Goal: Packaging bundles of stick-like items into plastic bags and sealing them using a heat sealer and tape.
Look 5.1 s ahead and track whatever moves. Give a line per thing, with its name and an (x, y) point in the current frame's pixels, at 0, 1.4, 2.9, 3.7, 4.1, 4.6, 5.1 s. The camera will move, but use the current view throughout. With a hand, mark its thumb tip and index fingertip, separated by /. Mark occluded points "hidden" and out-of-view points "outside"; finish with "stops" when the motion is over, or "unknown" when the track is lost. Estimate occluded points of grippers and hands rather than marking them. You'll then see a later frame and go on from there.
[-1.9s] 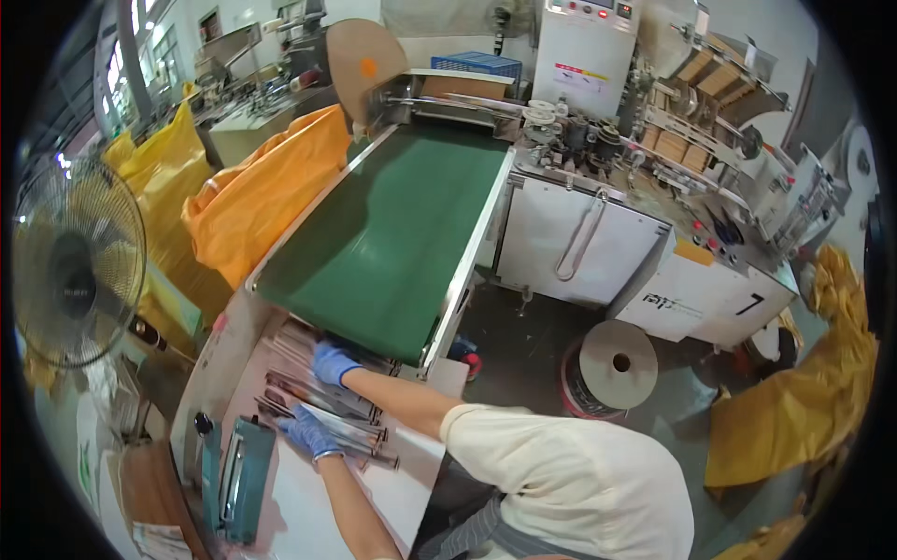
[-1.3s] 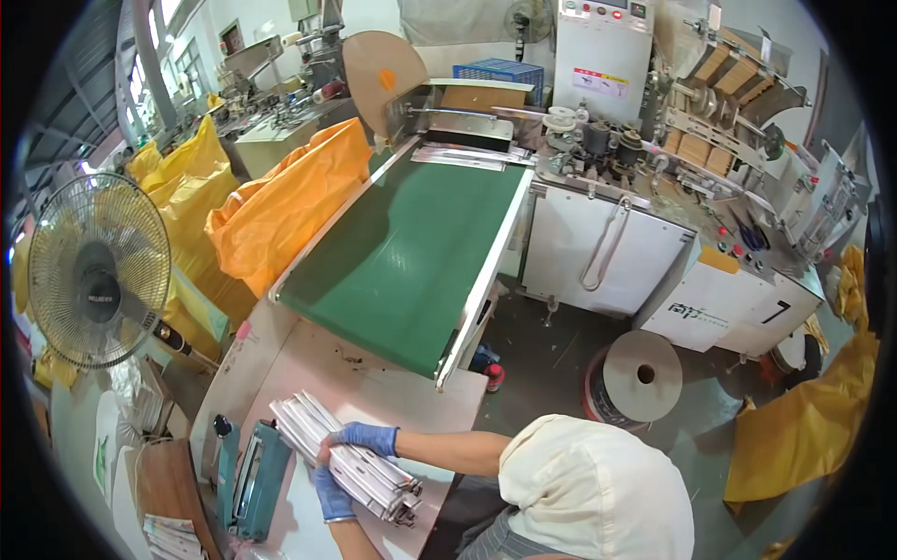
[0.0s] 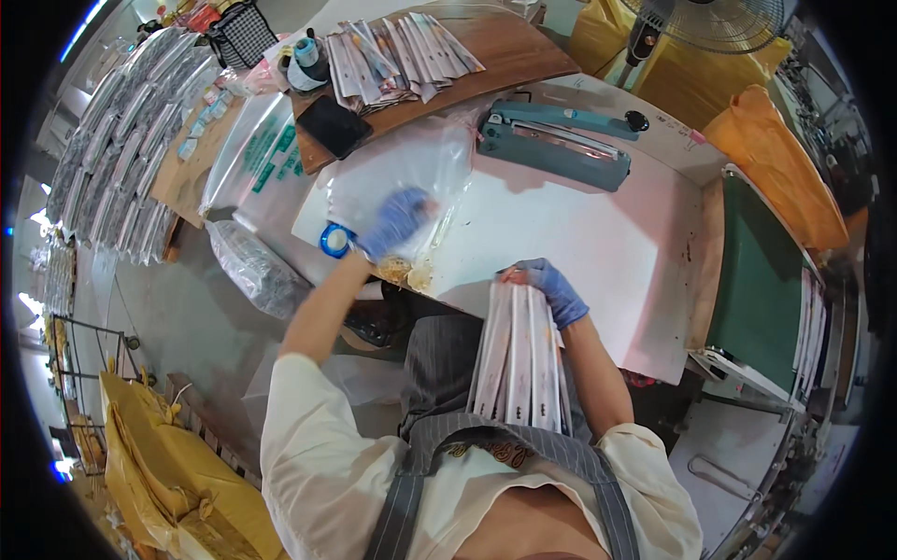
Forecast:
bundle of paper-wrapped sticks: (519, 353) (503, 350) (500, 368) (618, 263) (613, 260) (553, 228) (525, 233)
clear plastic bag: (399, 182) (435, 202) (462, 229) (625, 275) (620, 239) (555, 219) (525, 230)
left hand: (435, 211)/(428, 210) (422, 254)/(415, 255) (459, 321)/(476, 296) (590, 170)/(592, 177) (620, 261)/(619, 214) (559, 182)/(554, 178) (495, 306)/(498, 301)
right hand: (516, 277)/(505, 280) (487, 267)/(478, 274) (487, 280)/(486, 253) (674, 269)/(703, 254) (650, 148)/(655, 151) (634, 127)/(630, 125) (635, 131)/(633, 126)

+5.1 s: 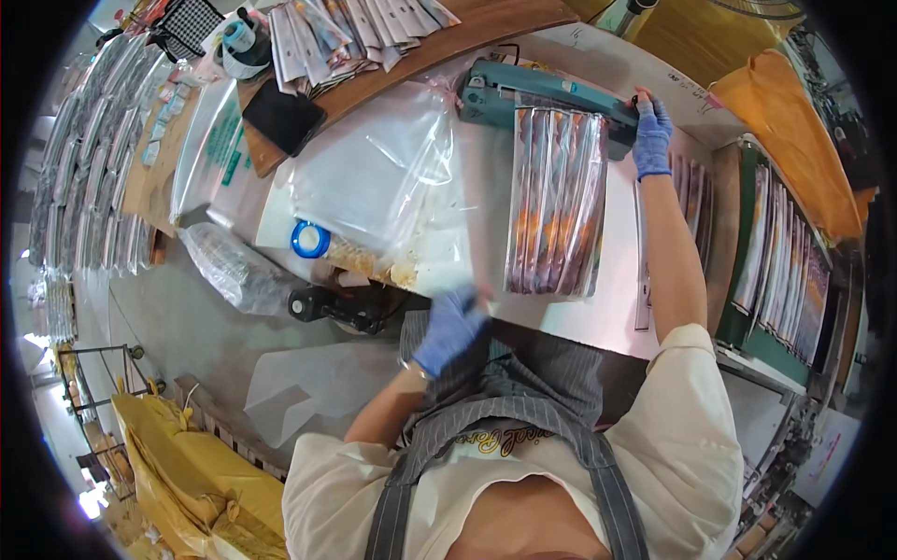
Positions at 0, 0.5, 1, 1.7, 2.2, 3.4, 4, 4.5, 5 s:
bundle of paper-wrapped sticks: (779, 260) (779, 260) (779, 260) (767, 263) (717, 236) (696, 302) (616, 374) (550, 377) (545, 372)
clear plastic bag: (378, 175) (405, 168) (403, 174) (435, 187) (435, 187) (435, 187) (435, 187) (448, 206) (487, 236)
left hand: (487, 299)/(490, 292) (455, 203)/(449, 207) (392, 180)/(374, 134) (641, 263)/(637, 209) (665, 195)/(637, 166) (650, 348)/(681, 210) (636, 337)/(640, 274) (474, 275)/(464, 260) (494, 320)/(508, 300)
right hand: (639, 94)/(636, 88) (471, 225)/(480, 216) (473, 223)/(478, 201) (793, 271)/(798, 279) (728, 211)/(746, 202) (648, 343)/(719, 265) (669, 304)/(650, 216) (549, 299)/(528, 286) (563, 295)/(532, 251)

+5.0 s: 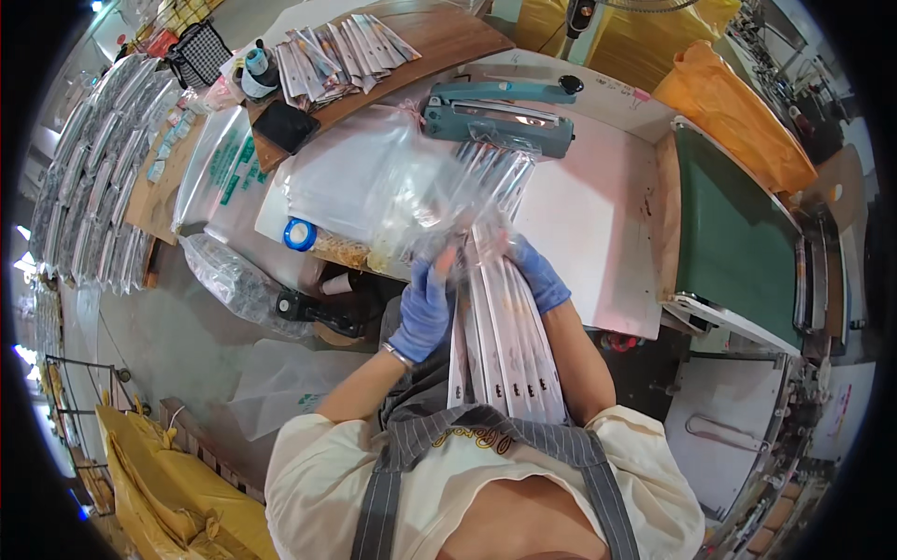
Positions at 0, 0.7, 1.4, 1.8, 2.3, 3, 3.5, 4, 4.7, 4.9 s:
bundle of paper-wrapped sticks: (485, 193) (485, 193) (485, 193) (485, 193) (485, 193) (420, 208) (520, 326) (193, 371) (260, 405) (309, 403)
clear plastic bag: (486, 189) (486, 189) (486, 189) (486, 189) (486, 189) (420, 208) (522, 323) (184, 370) (256, 410) (302, 405)
bundle of paper-wrapped sticks: (502, 322) (551, 314) (587, 226) (594, 215) (560, 229) (470, 199) (488, 310) (150, 349) (226, 373) (289, 381)
clear plastic bag: (442, 207) (551, 294) (576, 233) (589, 214) (562, 221) (471, 194) (490, 305) (143, 349) (214, 372) (274, 379)
large translucent plastic sack: (292, 385) (292, 385) (292, 385) (292, 385) (292, 385) (292, 385) (292, 385) (311, 399) (302, 409) (309, 408)
left hand: (453, 282)/(461, 254) (507, 317)/(508, 297) (533, 122)/(535, 126) (565, 153)/(570, 157) (573, 187)/(564, 167) (432, 159)/(450, 164) (485, 321)/(488, 292) (253, 400)/(247, 389) (229, 409)/(231, 395) (245, 397)/(257, 388)
right hand: (505, 243)/(482, 223) (593, 315)/(564, 314) (671, 201)/(673, 196) (649, 184)/(661, 175) (572, 82)/(577, 82) (574, 107)/(571, 105) (506, 309)/(500, 287) (225, 419)/(208, 387) (291, 414)/(265, 385) (328, 406)/(303, 388)

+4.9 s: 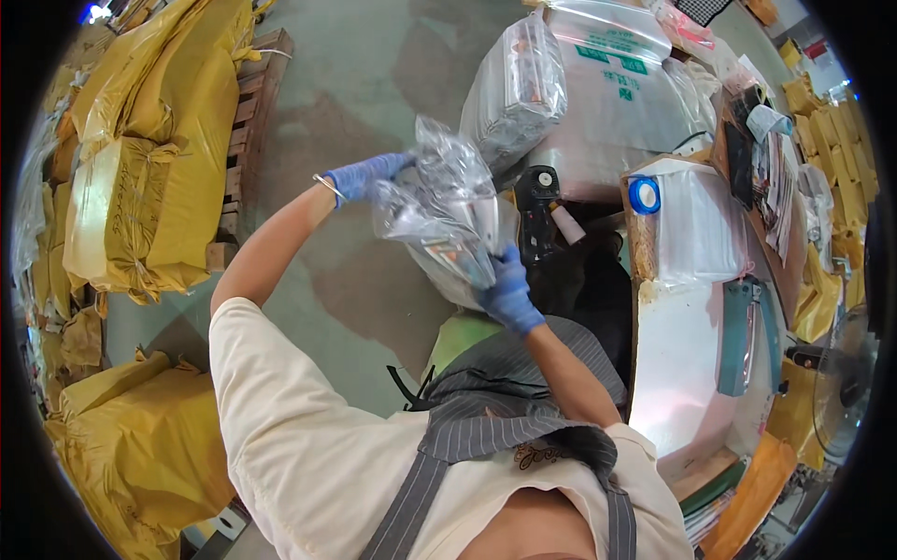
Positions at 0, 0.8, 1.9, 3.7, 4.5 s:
bundle of paper-wrapped sticks: (446, 241) (471, 260) hidden hidden hidden
clear plastic bag: (439, 232) (464, 258) hidden hidden hidden
bundle of paper-wrapped sticks: (467, 210) (483, 244) hidden hidden hidden
clear plastic bag: (460, 189) (481, 239) hidden hidden hidden
bundle of paper-wrapped sticks: (712, 514) (712, 514) (712, 514) (733, 480) (723, 474)
large translucent plastic sack: (451, 252) (484, 282) hidden (585, 270) (585, 270)
left hand: (419, 155)/(434, 166) (435, 222)/(471, 181) (671, 370)/(696, 358) (639, 442)/(694, 445) (692, 425)/(667, 421)
right hand: (463, 273)/(474, 236) (473, 293)/(483, 266) (710, 479)/(725, 484) (675, 466)/(695, 456) (703, 424)/(702, 403)

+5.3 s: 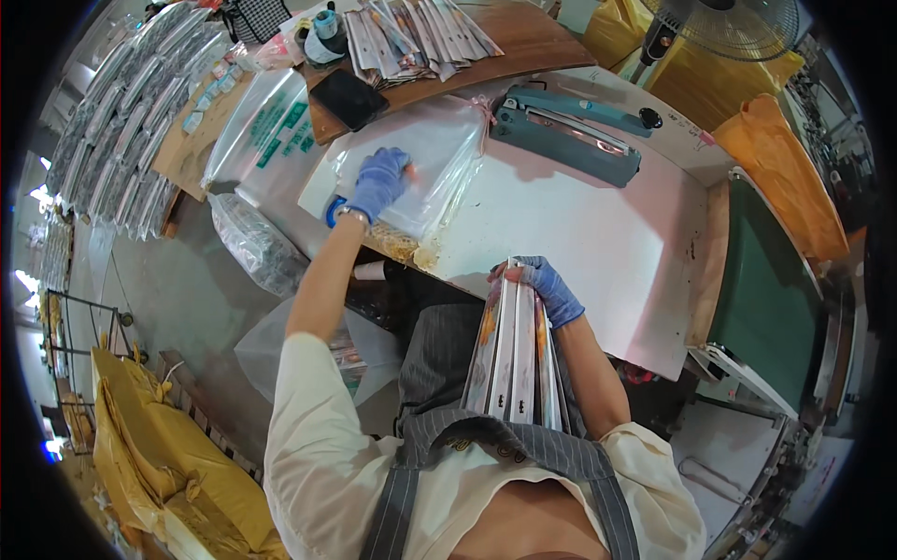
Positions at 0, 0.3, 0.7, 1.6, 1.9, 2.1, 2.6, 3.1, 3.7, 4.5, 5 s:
bundle of paper-wrapped sticks: (513, 347) (518, 348) (521, 354) (557, 367) (611, 261) (632, 216) (638, 232) (610, 249) (565, 210) (555, 234) (527, 223)
clear plastic bag: (418, 165) (437, 172) (464, 198) (555, 345) (594, 261) (612, 206) (624, 224) (612, 242) (565, 210) (557, 229) (528, 219)
left hand: (421, 170)/(415, 168) (484, 226)/(475, 225) (457, 254)/(454, 240) (506, 393)/(541, 384) (565, 222)/(581, 199) (562, 116)/(569, 101) (640, 166)/(646, 152) (620, 212)/(613, 197) (528, 215)/(517, 204) (383, 199)/(340, 195) (496, 196)/(488, 192)
right hand: (516, 274)/(501, 277) (516, 273)/(505, 279) (511, 268)/(504, 275) (586, 400)/(567, 390) (637, 304)/(637, 291) (707, 226)/(717, 226) (669, 211)/(685, 202) (648, 101)/(652, 100) (643, 133)/(643, 129) (578, 228)/(600, 208) (504, 224)/(516, 209)

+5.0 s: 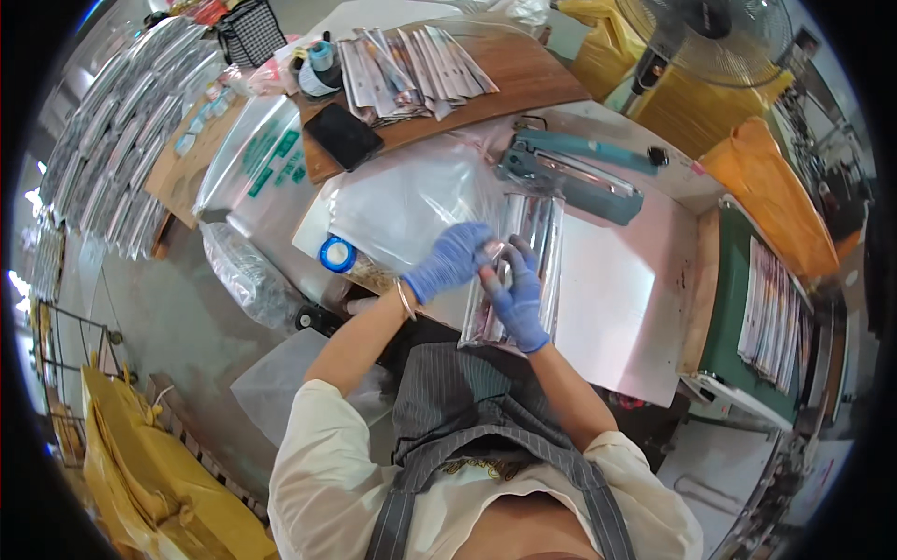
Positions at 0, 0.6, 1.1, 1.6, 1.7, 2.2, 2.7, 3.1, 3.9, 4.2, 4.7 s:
bundle of paper-wrapped sticks: (774, 316) (774, 316) (774, 316) (774, 316) (774, 316) (753, 303) (733, 277) (667, 266) (739, 319) (630, 396) (537, 402)
clear plastic bag: (428, 203) (454, 204) (459, 204) (517, 236) (517, 236) (517, 236) (517, 236) (517, 236) (517, 236) (517, 236) (493, 242)
left hand: (492, 237)/(484, 232) (445, 199)/(437, 209) (458, 269)/(476, 229) (594, 292)/(605, 260) (617, 278)/(625, 248) (662, 282)/(656, 254) (650, 240)/(647, 234) (661, 249)/(625, 212) (638, 350)/(663, 236) (603, 334)/(607, 329) (463, 285)/(475, 260)
right hand: (499, 265)/(512, 249) (506, 235)/(506, 240) (483, 251)/(511, 210) (647, 321)/(659, 300) (729, 332)/(739, 315) (801, 364)/(802, 374) (751, 312)/(752, 312) (676, 248)/(684, 258) (649, 345)/(703, 267) (623, 318)/(607, 294) (514, 303)/(494, 289)

